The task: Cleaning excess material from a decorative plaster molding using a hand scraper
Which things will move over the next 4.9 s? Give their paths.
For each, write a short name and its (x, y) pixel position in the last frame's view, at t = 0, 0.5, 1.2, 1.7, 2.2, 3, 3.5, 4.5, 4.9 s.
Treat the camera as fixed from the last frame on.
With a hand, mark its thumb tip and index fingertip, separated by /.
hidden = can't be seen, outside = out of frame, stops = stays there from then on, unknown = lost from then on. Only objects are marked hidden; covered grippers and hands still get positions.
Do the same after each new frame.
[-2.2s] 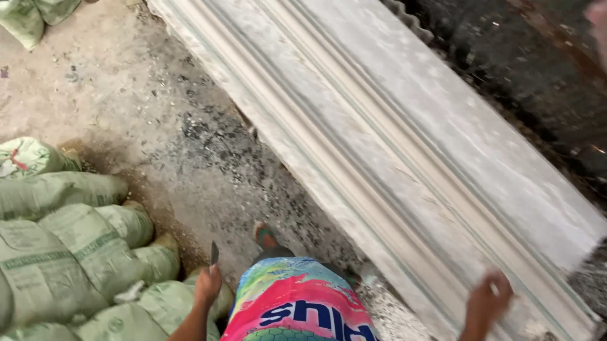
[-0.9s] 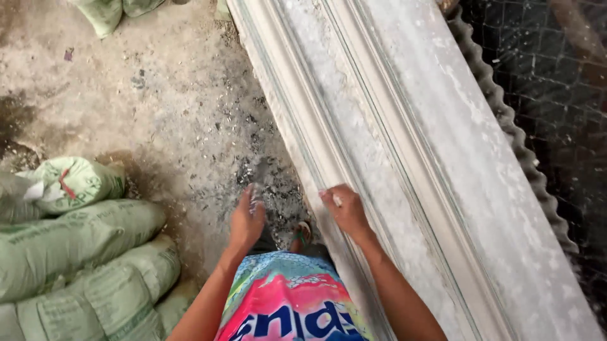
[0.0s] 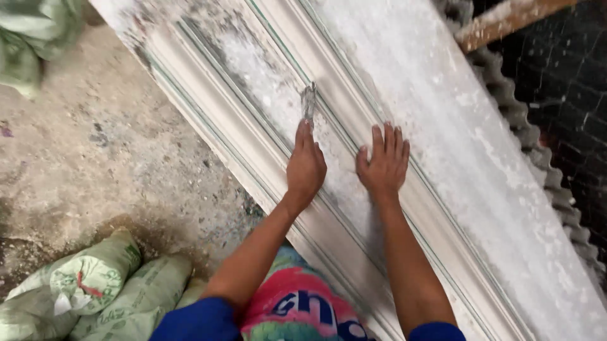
metal hand scraper: (308, 106) (321, 125) (335, 133) (301, 80) (315, 104) (275, 49) (243, 2) (302, 189) (307, 175)
left hand: (314, 144)/(306, 120) (323, 169)/(317, 141) (341, 167)/(330, 141) (315, 125)/(303, 102) (322, 143)/(307, 120) (284, 81)/(273, 64) (256, 42)/(247, 19) (289, 212)/(290, 189) (291, 193)/(293, 174)
right hand: (363, 146)/(374, 126) (363, 146)/(375, 125) (365, 146)/(376, 126) (365, 145)/(376, 125) (364, 145)/(375, 124) (366, 145)/(376, 125) (367, 143)/(376, 124) (367, 155)/(377, 137) (344, 258)/(358, 245)

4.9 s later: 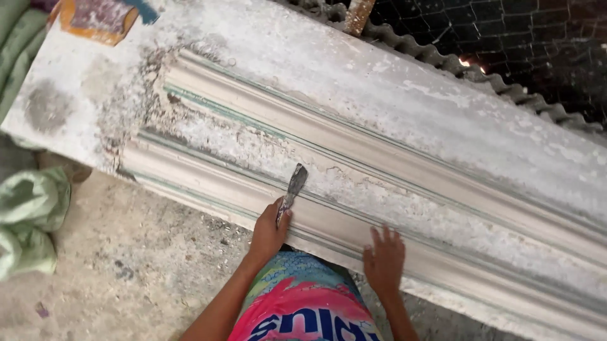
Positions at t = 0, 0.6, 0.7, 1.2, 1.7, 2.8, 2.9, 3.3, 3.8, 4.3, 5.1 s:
metal hand scraper: (293, 189) (268, 132) (311, 150) (300, 141) (265, 118) (140, 2) (140, 4) (165, 23) (303, 140) (381, 173) (460, 209)
left hand: (287, 209)/(283, 195) (243, 141)/(255, 140) (282, 159)/(292, 159) (277, 151)/(290, 151) (253, 134)/(254, 121) (160, 43)/(152, 36) (162, 40)/(148, 32) (179, 59)/(165, 52) (277, 147)/(290, 144) (356, 181)/(367, 178) (437, 214)/(443, 210)
right hand: (367, 242)/(373, 224) (368, 241)/(418, 246) (368, 241)/(418, 246) (368, 240)/(418, 246) (371, 239)/(420, 244) (340, 155)/(376, 163) (341, 155)/(378, 162) (339, 153)/(376, 159) (373, 224)/(415, 239) (367, 231)/(417, 241) (383, 267)/(413, 252)

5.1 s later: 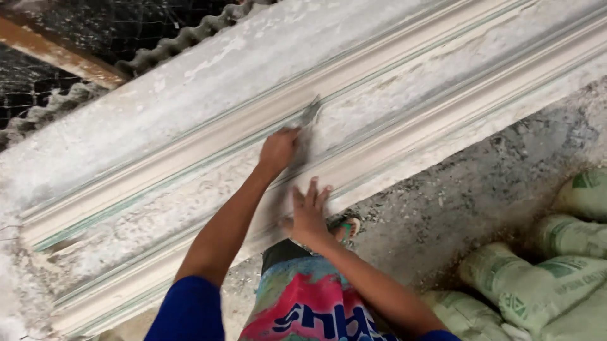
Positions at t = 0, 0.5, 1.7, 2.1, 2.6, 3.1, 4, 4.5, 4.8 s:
metal hand scraper: (307, 117) (315, 112) (472, 27) (493, 59) (536, 81) (539, 103) outside outside (582, 12)
left hand: (296, 138)/(300, 130) (306, 134)/(313, 125) (464, 51)/(465, 42) (512, 76)/(493, 71) (558, 98)/(535, 95) (567, 112)/(541, 114) outside outside (602, 34)/(585, 31)
right hand: (283, 220)/(298, 186) (437, 137)/(462, 117) (596, 11)/outside outside outside/(603, 4) outside outside outside outside

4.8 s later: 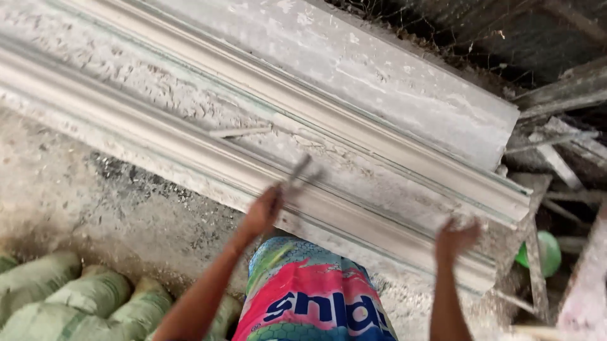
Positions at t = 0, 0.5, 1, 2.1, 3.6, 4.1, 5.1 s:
metal hand scraper: (295, 174) (243, 105) (252, 110) (329, 145) (447, 208) (448, 204) (533, 253)
left hand: (282, 199)/(285, 188) (222, 114)/(232, 100) (233, 114)/(241, 101) (312, 148)/(324, 140) (432, 218)/(444, 213) (426, 213)/(434, 213) (522, 263)/(537, 260)
right hand: (454, 218)/(476, 218) (390, 228)/(423, 230) (378, 231)/(419, 229) (379, 230)/(419, 227) (499, 249)/(508, 247) (510, 252)/(516, 249) (497, 259)/(510, 257)

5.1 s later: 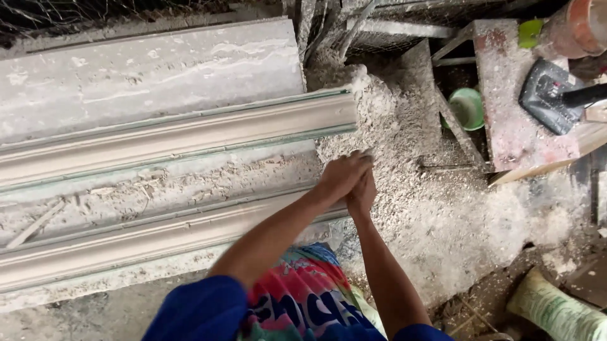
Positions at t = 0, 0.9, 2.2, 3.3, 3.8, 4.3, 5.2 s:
metal hand scraper: (364, 155) (284, 195) (166, 279) outside outside outside outside
left hand: (361, 171)/(370, 160) (272, 208)/(265, 195) (165, 303)/(163, 291) outside outside outside outside
right hand: (352, 177)/(365, 165) (364, 147)/(368, 144) (244, 198)/(242, 198) outside outside outside outside

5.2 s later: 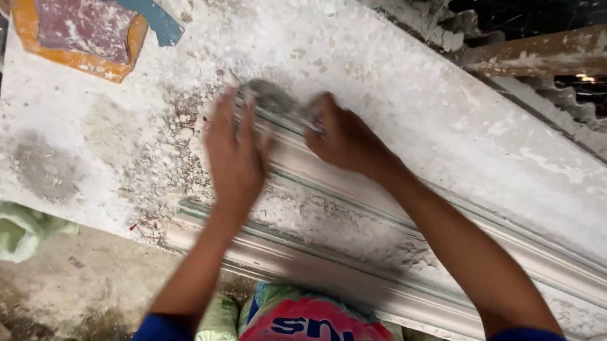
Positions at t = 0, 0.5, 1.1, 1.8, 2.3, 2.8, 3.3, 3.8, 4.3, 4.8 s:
metal hand scraper: (280, 106) (306, 130) (321, 146) (381, 162) (556, 240) (569, 250) (560, 253) outside (587, 255) outside
left hand: (274, 129)/(254, 101) (303, 159)/(301, 156) (306, 149)/(322, 138) (367, 167)/(388, 159) (544, 240)/(534, 230) (566, 255)/(555, 240) (563, 260)/(558, 243) outside/(601, 262) (586, 264)/(581, 250) outside
right hand: (305, 139)/(308, 113) (419, 195)/(433, 178) (470, 255)/(500, 252) (520, 282)/(542, 281) (537, 270)/(559, 281) (524, 265)/(552, 277) (588, 310)/outside (592, 312)/outside (593, 312)/outside outside

